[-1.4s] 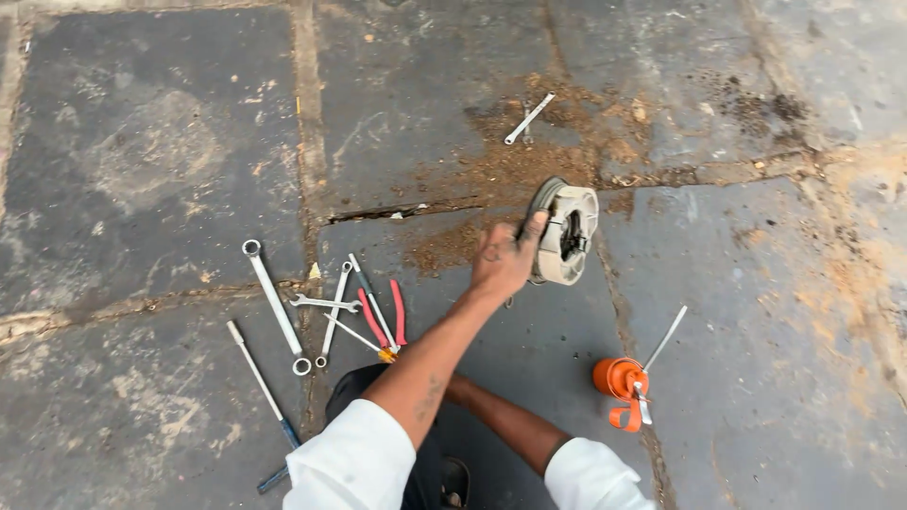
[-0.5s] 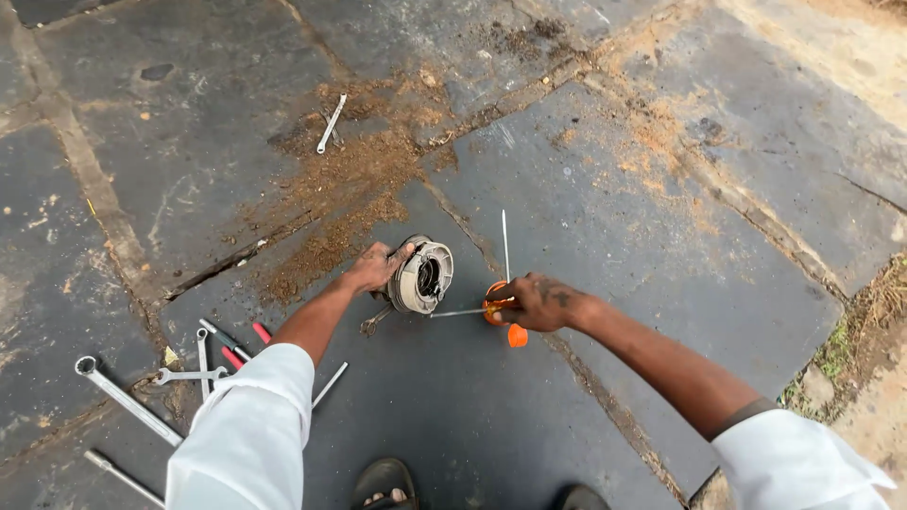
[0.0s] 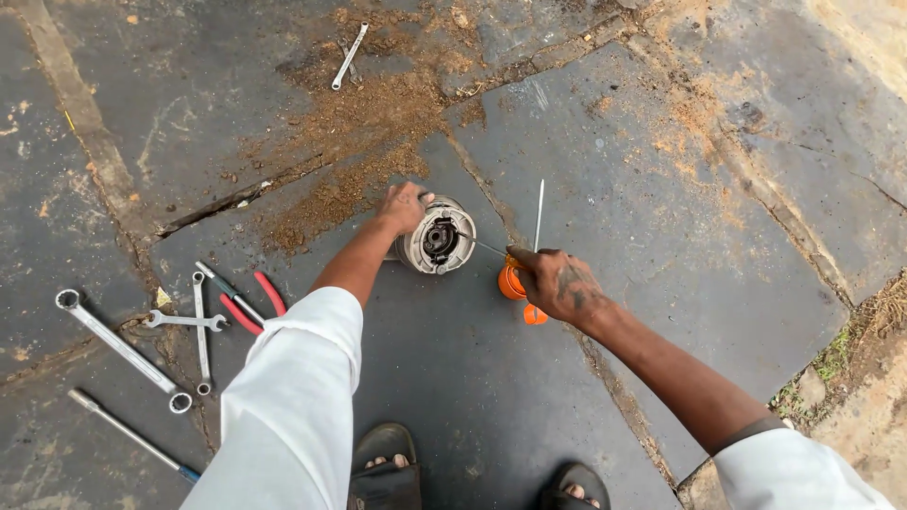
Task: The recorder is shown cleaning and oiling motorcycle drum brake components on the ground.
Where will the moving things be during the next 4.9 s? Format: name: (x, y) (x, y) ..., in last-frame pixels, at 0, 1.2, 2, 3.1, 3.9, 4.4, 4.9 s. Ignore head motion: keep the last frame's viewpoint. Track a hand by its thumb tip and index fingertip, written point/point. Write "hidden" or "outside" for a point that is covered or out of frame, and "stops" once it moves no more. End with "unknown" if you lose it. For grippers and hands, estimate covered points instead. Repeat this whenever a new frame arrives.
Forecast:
orange-handled screwdriver: (503, 255) (496, 256) (476, 260) (480, 260) (483, 257) (474, 260) (482, 271)
right hand: (524, 269)/(511, 249) (507, 266)/(500, 254) (490, 277)/(482, 259) (489, 276)/(483, 259) (493, 273)/(488, 255) (489, 279)/(482, 258) (497, 279)/(491, 265)

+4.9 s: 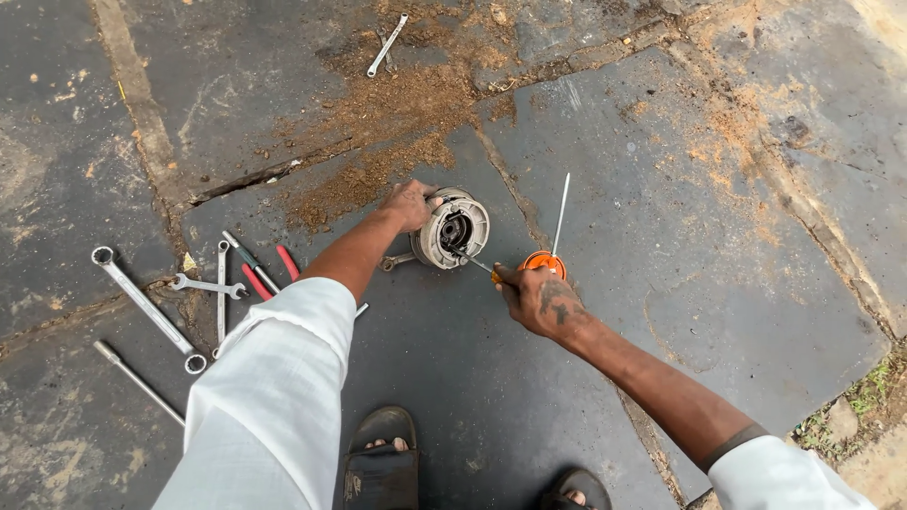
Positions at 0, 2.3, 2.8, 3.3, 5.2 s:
orange-handled screwdriver: (490, 271) outside outside hidden outside
right hand: (505, 281)/(500, 267) outside unknown

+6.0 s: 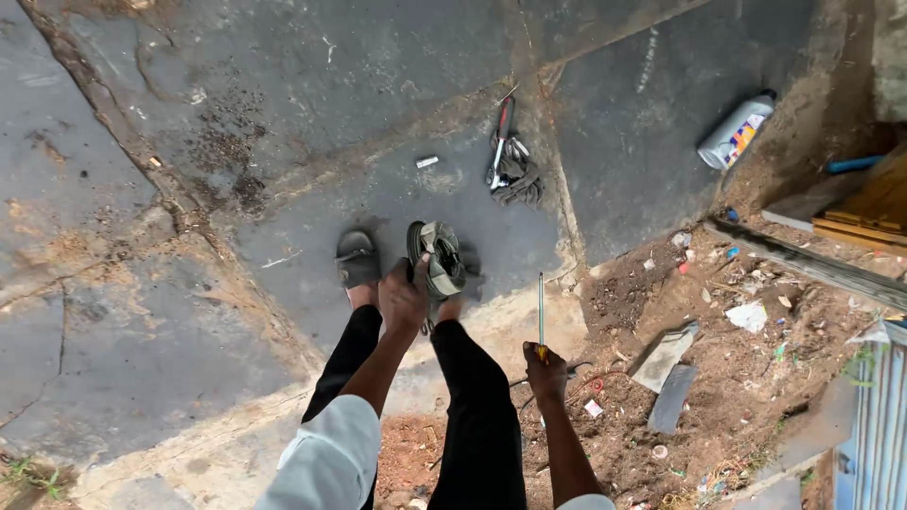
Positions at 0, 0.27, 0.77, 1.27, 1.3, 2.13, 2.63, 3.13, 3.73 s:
round metal drum brake assembly: (437, 259) (438, 239) (457, 222) (512, 251) (516, 249) (648, 399) (737, 500) outside outside
orange-handled screwdriver: (541, 329) (552, 244) (616, 316) (575, 372) (575, 379) (363, 243) (329, 388) outside outside
dark greasy rag: (517, 173) (517, 173) (517, 173) (606, 380) (599, 387) hidden hidden (368, 436) outside
left hand: (425, 257)/(411, 279) (425, 240)/(421, 259) (449, 206)/(439, 219) (508, 238)/(491, 239) (510, 237)/(492, 237) unknown
right hand: (526, 340)/(530, 342) (536, 255)/(544, 251) (598, 313)/(603, 321) (554, 378)/(566, 385) (553, 381)/(562, 388) (393, 237)/(382, 232) unknown

